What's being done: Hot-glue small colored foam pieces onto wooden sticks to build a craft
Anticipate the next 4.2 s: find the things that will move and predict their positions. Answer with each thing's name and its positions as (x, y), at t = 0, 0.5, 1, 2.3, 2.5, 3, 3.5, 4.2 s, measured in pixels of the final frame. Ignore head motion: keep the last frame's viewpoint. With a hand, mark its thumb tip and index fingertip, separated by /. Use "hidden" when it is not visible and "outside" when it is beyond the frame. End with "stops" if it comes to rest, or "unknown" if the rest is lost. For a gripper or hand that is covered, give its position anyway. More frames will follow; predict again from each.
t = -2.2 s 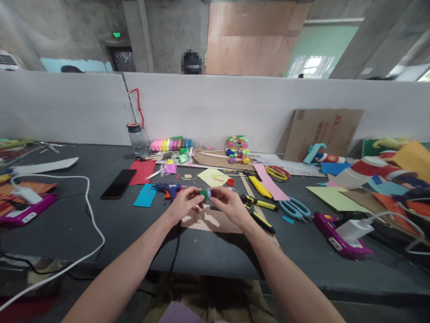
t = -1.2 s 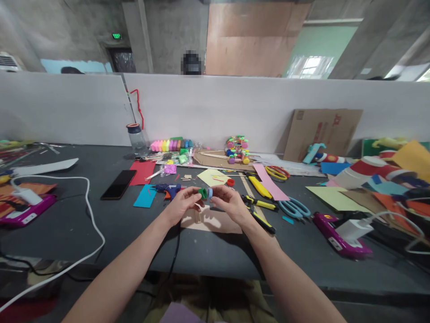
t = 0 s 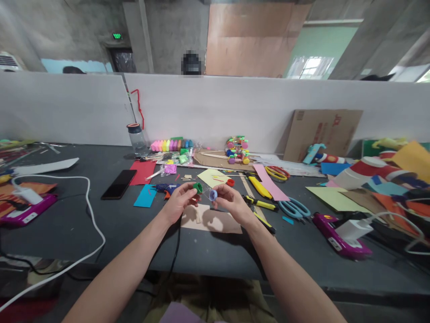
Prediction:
green bottle cap: (198, 188) (191, 185) (203, 193) (202, 193) (204, 195) stops
blue and white bottle cap: (213, 194) (218, 192) (213, 193) (209, 212) stops
left hand: (197, 190)/(198, 186) (194, 186)/(192, 184) (204, 196)/(204, 191) (202, 197)/(201, 189) (205, 202)/(204, 191) (208, 207)/(209, 195) stops
right hand: (214, 198)/(213, 194) (220, 197)/(218, 193) (214, 197)/(214, 192) (213, 211)/(209, 210) (214, 199)/(212, 206) (212, 199)/(214, 204) stops

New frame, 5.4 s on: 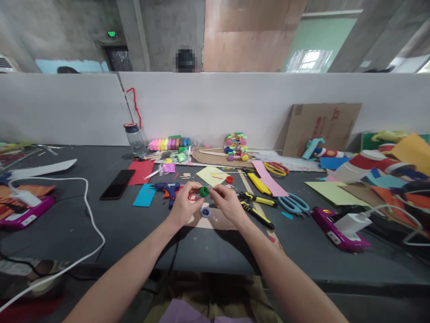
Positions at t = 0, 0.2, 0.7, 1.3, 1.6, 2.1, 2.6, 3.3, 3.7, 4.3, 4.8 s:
right hand: (210, 189)/(210, 196) (209, 192)/(213, 199) (211, 191)/(211, 196) (210, 195)/(207, 195) (210, 195)/(209, 198) (211, 199)/(210, 201) (211, 201)/(212, 203) (213, 204)/(214, 206) (209, 199)/(207, 198) (209, 198)/(210, 202) (212, 191)/(214, 197)

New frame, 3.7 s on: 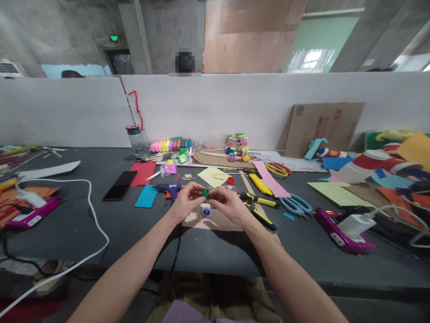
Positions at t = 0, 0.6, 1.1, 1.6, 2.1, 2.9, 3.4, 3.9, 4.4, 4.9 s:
right hand: (210, 200)/(209, 199) (210, 199)/(211, 203) (213, 192)/(215, 198) stops

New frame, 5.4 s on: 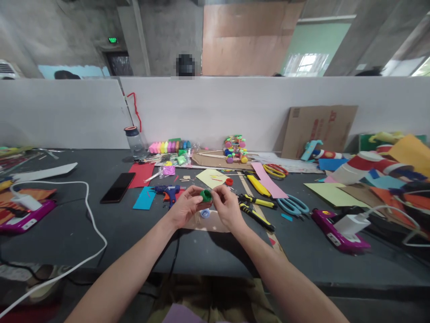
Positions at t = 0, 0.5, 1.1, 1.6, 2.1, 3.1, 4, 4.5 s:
left hand: (204, 197)/(202, 193) (201, 195)/(200, 190) (204, 199)/(204, 193) (203, 196)/(203, 191) (205, 201)/(205, 194) (204, 196)/(202, 192) (206, 193)/(206, 201) (207, 195)/(206, 203)

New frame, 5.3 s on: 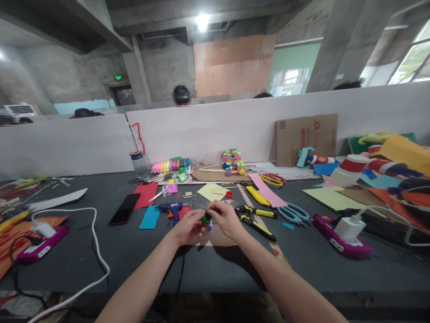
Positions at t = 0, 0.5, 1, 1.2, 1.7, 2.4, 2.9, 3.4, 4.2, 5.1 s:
left hand: (205, 210)/(207, 218) (204, 208)/(206, 215) (205, 209)/(206, 215) (206, 210)/(206, 215) (204, 208)/(205, 214) (207, 212)/(207, 215) (206, 212)/(204, 207) (207, 215)/(203, 206) (205, 211)/(207, 210) (208, 216)/(209, 212)
right hand: (208, 211)/(207, 214) (209, 205)/(208, 208) (209, 209)/(207, 213) (208, 209)/(209, 212) (208, 206)/(208, 209) (208, 208)/(211, 212) (211, 202)/(211, 208) (206, 210)/(207, 213) (211, 209)/(208, 210) (211, 213)/(209, 216)

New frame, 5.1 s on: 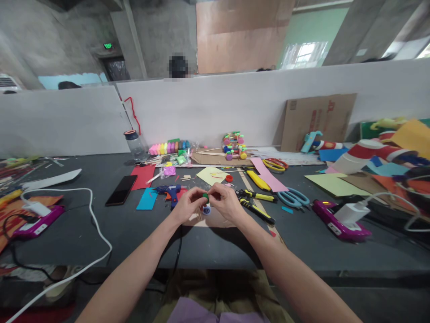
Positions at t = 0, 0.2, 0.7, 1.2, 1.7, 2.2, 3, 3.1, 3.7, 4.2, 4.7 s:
green bottle cap: (206, 196) (206, 197) (207, 198) (204, 194) (203, 192) (207, 196) (207, 194) (205, 195) (191, 194) (197, 200) (196, 201)
blue and white bottle cap: (207, 210) (207, 210) (207, 210) (207, 210) (207, 210) (207, 210) (207, 210) (207, 210) (204, 210) (202, 195) (202, 195)
left hand: (208, 199)/(208, 195) (208, 199)/(208, 196) (208, 200)/(209, 196) (205, 197)/(205, 190) (202, 193)/(203, 187) (204, 194)/(207, 192) (204, 194)/(206, 191) (203, 193)/(205, 190) (194, 187)/(197, 188) (201, 191)/(204, 194) (202, 191)/(205, 192)
right hand: (211, 196)/(209, 199) (211, 196)/(209, 199) (210, 195)/(211, 197) (218, 185)/(220, 192) (212, 189)/(210, 190) (210, 191)/(208, 195) (210, 189)/(210, 195) (212, 186)/(213, 194) (206, 212)/(206, 207) (205, 199)/(202, 193) (211, 191)/(212, 195)

